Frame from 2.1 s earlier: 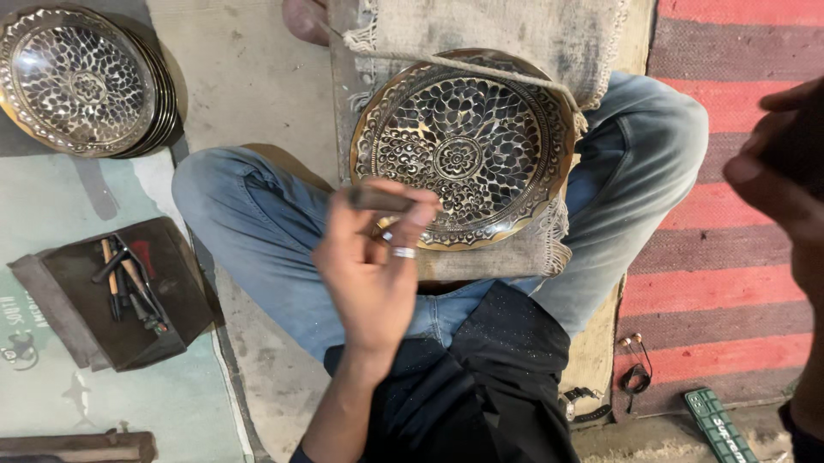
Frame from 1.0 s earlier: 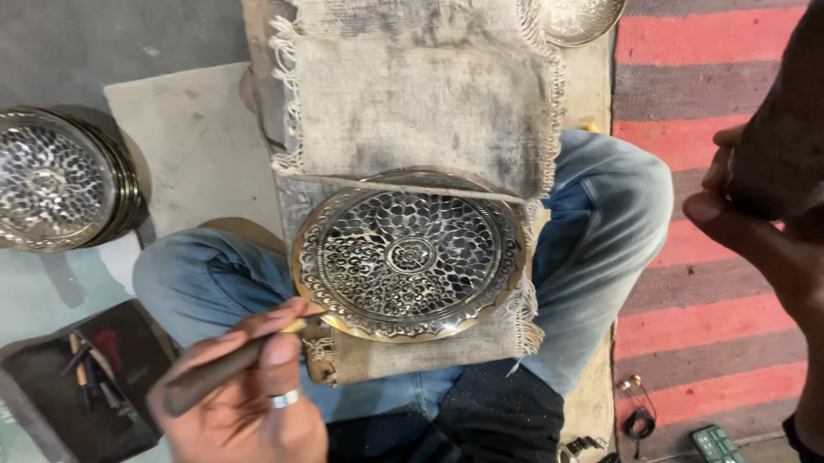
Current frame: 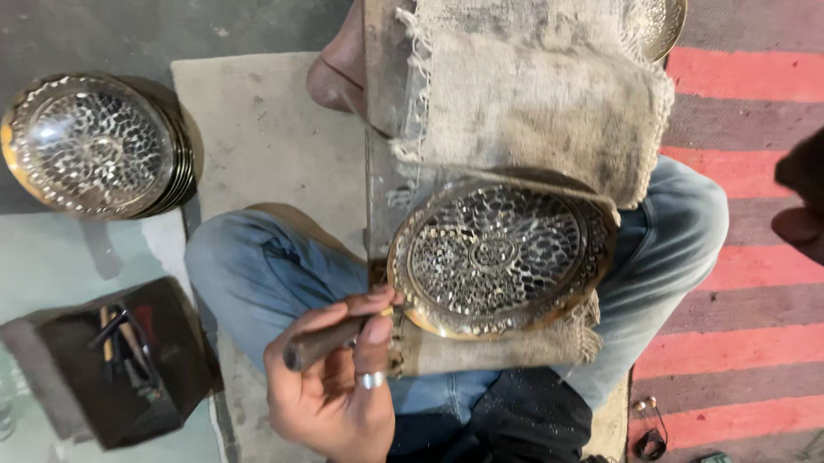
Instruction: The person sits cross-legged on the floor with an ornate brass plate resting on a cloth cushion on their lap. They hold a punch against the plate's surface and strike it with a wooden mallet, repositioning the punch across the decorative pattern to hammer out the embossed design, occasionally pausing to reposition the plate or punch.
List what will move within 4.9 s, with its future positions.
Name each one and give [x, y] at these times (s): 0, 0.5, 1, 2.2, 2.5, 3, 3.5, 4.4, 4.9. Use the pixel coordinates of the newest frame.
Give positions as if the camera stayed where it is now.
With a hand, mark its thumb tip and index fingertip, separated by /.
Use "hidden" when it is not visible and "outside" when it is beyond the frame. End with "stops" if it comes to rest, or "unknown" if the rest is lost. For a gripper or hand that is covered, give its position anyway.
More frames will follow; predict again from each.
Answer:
dark metal punch: [332, 338] [343, 349] [417, 292] [429, 292] stops
wooden mallet with red tape: [806, 167] [732, 234] [628, 222] [555, 232] [563, 230] [555, 237] [732, 154] [564, 236] [547, 229]
left hand: [378, 318]/[332, 306] [392, 331]/[344, 315] [446, 297]/[430, 277] [439, 302]/[435, 280] [440, 302]/[436, 280] [440, 300]/[439, 282] [438, 298]/[441, 282] [451, 293]/[438, 284] [451, 296]/[441, 283]
right hand: [730, 213]/[754, 179] [758, 238]/[794, 178] [713, 220]/[731, 147] [668, 211]/[647, 160] [672, 209]/[650, 165] [676, 218]/[649, 172] [647, 198]/[647, 176] [689, 219]/[655, 172] [676, 214]/[640, 165]

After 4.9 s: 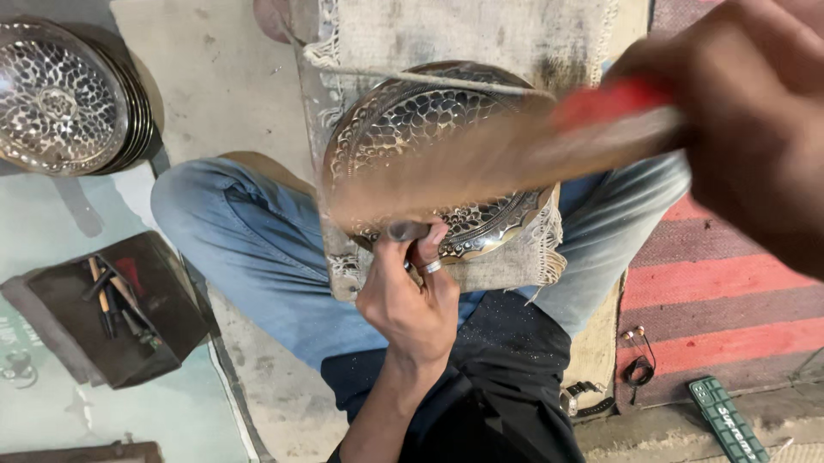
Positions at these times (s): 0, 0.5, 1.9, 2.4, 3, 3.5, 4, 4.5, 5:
dark metal punch: [408, 230] [409, 229] hidden [404, 239] hidden hidden [408, 235] [398, 244] [411, 234]
wooden mallet with red tape: [515, 154] [513, 151] [562, 163] [539, 169] [523, 179] [511, 186] [490, 169] [515, 174] [578, 150]
left hand: [426, 234]/[415, 221] [426, 236]/[417, 220] [434, 226]/[413, 214] [437, 229]/[421, 222] [433, 232]/[418, 225] [433, 235]/[422, 229] [430, 231]/[416, 222] [427, 231]/[409, 225] [439, 223]/[423, 216]
right hand: [650, 126]/[608, 70] [638, 129]/[629, 82] [719, 95]/[682, 53] [688, 106]/[613, 45] [653, 138]/[617, 80] [634, 137]/[608, 93] [651, 122]/[626, 78] [666, 125]/[642, 97] [703, 129]/[676, 85]

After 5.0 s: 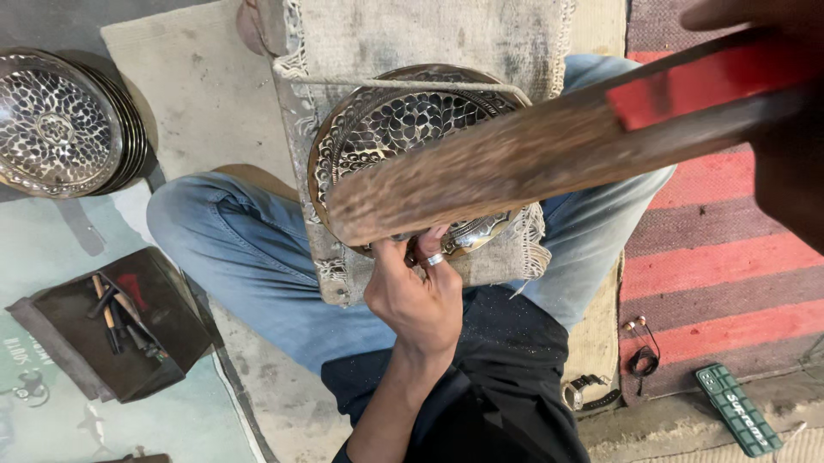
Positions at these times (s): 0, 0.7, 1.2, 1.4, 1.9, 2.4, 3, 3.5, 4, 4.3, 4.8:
dark metal punch: [403, 237] [406, 233] [408, 230] [409, 229] hidden hidden hidden [408, 221] stops
wooden mallet with red tape: [560, 144] [525, 163] [511, 169] [509, 166] [485, 175] [505, 183] [407, 134] [562, 129] [519, 140] [527, 149] [494, 147]
left hand: [430, 224]/[414, 218] [429, 230]/[415, 221] [427, 232]/[417, 222] [429, 231]/[415, 220] [430, 230]/[416, 224] [428, 231]/[417, 220] [432, 238]/[416, 237] [437, 216]/[417, 211] [433, 219]/[411, 203] [434, 220]/[418, 208] [433, 221]/[419, 214]
right hand: [681, 116]/[650, 74] [653, 107]/[607, 61] [626, 119]/[608, 79] [630, 124]/[604, 81] [659, 140]/[614, 90] [672, 138]/[627, 89] [691, 108]/[652, 80] [719, 72]/[670, 58] [695, 68]/[627, 32] [653, 105]/[605, 41] [621, 118]/[602, 65]

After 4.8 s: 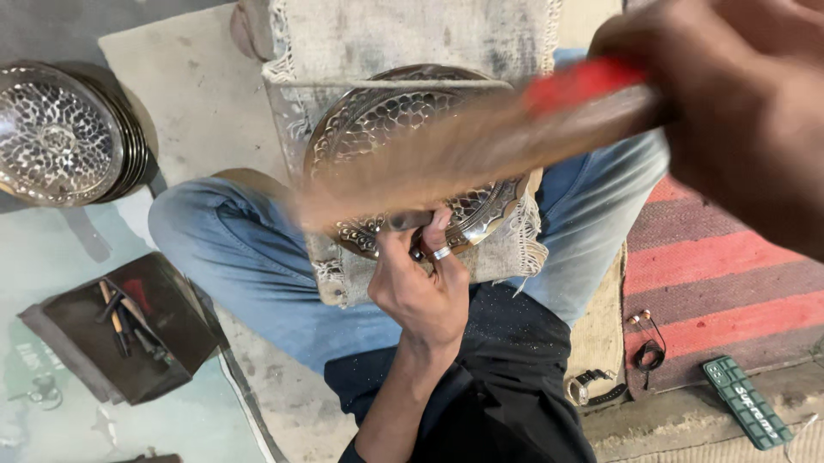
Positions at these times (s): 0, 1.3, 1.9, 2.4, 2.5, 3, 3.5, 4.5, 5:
dark metal punch: [409, 220] [402, 222] [331, 219] [408, 172] [423, 179] stops
wooden mallet with red tape: [489, 144] [518, 110] [808, 88] [750, 168] [760, 115] [562, 85] [522, 109] [526, 67] [525, 99]
left hand: [432, 220]/[418, 213] [425, 216]/[413, 211] [376, 209]/[342, 198] [442, 173]/[428, 164] [439, 176]/[432, 164] [426, 191]/[426, 162] [426, 197]/[427, 167] [420, 207]/[425, 169] [422, 213]/[422, 166]
right hand: [616, 110]/[595, 58] [671, 90]/[638, 40] [723, 126]/[752, 98] [653, 176]/[668, 154] [654, 158]/[669, 131] [676, 37]/outside [652, 54]/[595, 18] [638, 73]/[599, 33] [648, 66]/[598, 29]

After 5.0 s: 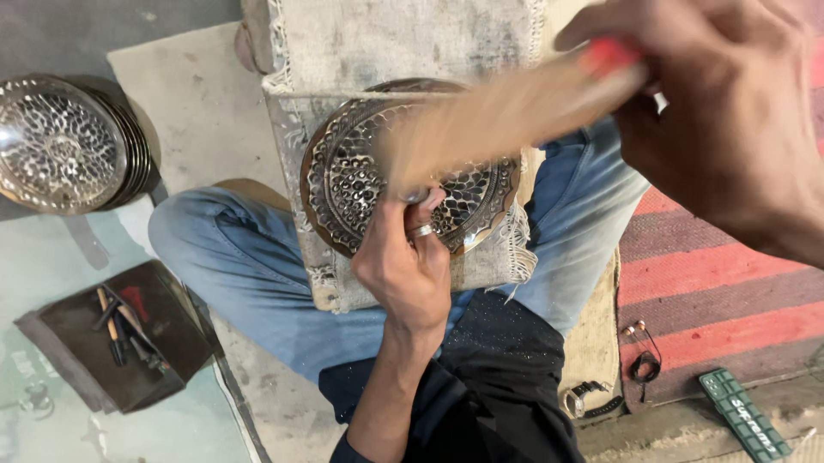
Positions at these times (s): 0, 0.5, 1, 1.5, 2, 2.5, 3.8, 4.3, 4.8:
dark metal punch: [416, 194] [406, 193] [412, 196] [413, 197] [260, 227] hidden [326, 118] [309, 118] [363, 207]
wooden mallet with red tape: [515, 113] [593, 32] [544, 87] [516, 100] [726, 49] [575, 78] [578, 23] [605, 34] [734, 207]
thin beige rope: [399, 95] [399, 95] [399, 95] [399, 95] [399, 95] [399, 95] [414, 101] [415, 119] [410, 111]
left hand: [416, 223]/[416, 177] [412, 217]/[415, 182] [408, 214]/[414, 176] [412, 216]/[416, 181] [302, 192]/[267, 192] outside [309, 127]/[313, 90] [316, 124]/[291, 105] [411, 218]/[376, 188]
right hand: [631, 82]/[581, 48] [630, 89]/[611, 45] [634, 57]/[618, 29] [619, 49]/[576, 32] [646, 90]/[666, 76] [512, 178]/[535, 136] [509, 127]/[529, 81] [510, 126]/[531, 107] [656, 191]/[688, 177]

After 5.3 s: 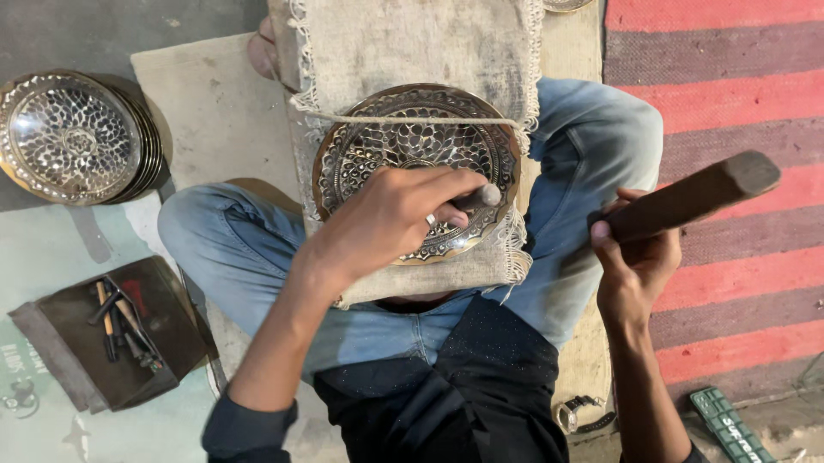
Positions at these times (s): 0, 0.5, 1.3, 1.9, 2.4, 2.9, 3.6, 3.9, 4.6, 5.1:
dark metal punch: [475, 198] [497, 219] [498, 211] [495, 211] [496, 214] [494, 213] [425, 201] stops
wooden mallet with red tape: [689, 199] [616, 211] [636, 206] [627, 210] [592, 210] [580, 216] [738, 74] [587, 114] [587, 55] [542, 94]
left hand: [442, 203]/[482, 183] [458, 204]/[499, 205] [455, 202]/[497, 197] [453, 203]/[492, 199] [453, 199]/[496, 202] [451, 204]/[491, 199] [436, 203]/[431, 188] [431, 210]/[432, 192] [430, 204]/[431, 189] [424, 214]/[429, 193]
right hand: [597, 226]/[626, 199] [616, 216]/[658, 194] [616, 215]/[653, 203] [610, 213]/[629, 202] [597, 219]/[615, 204] [594, 221]/[614, 203] [658, 137]/[713, 77] [674, 87]/[679, 29] [632, 88]/[619, 54] [624, 82]/[598, 41]

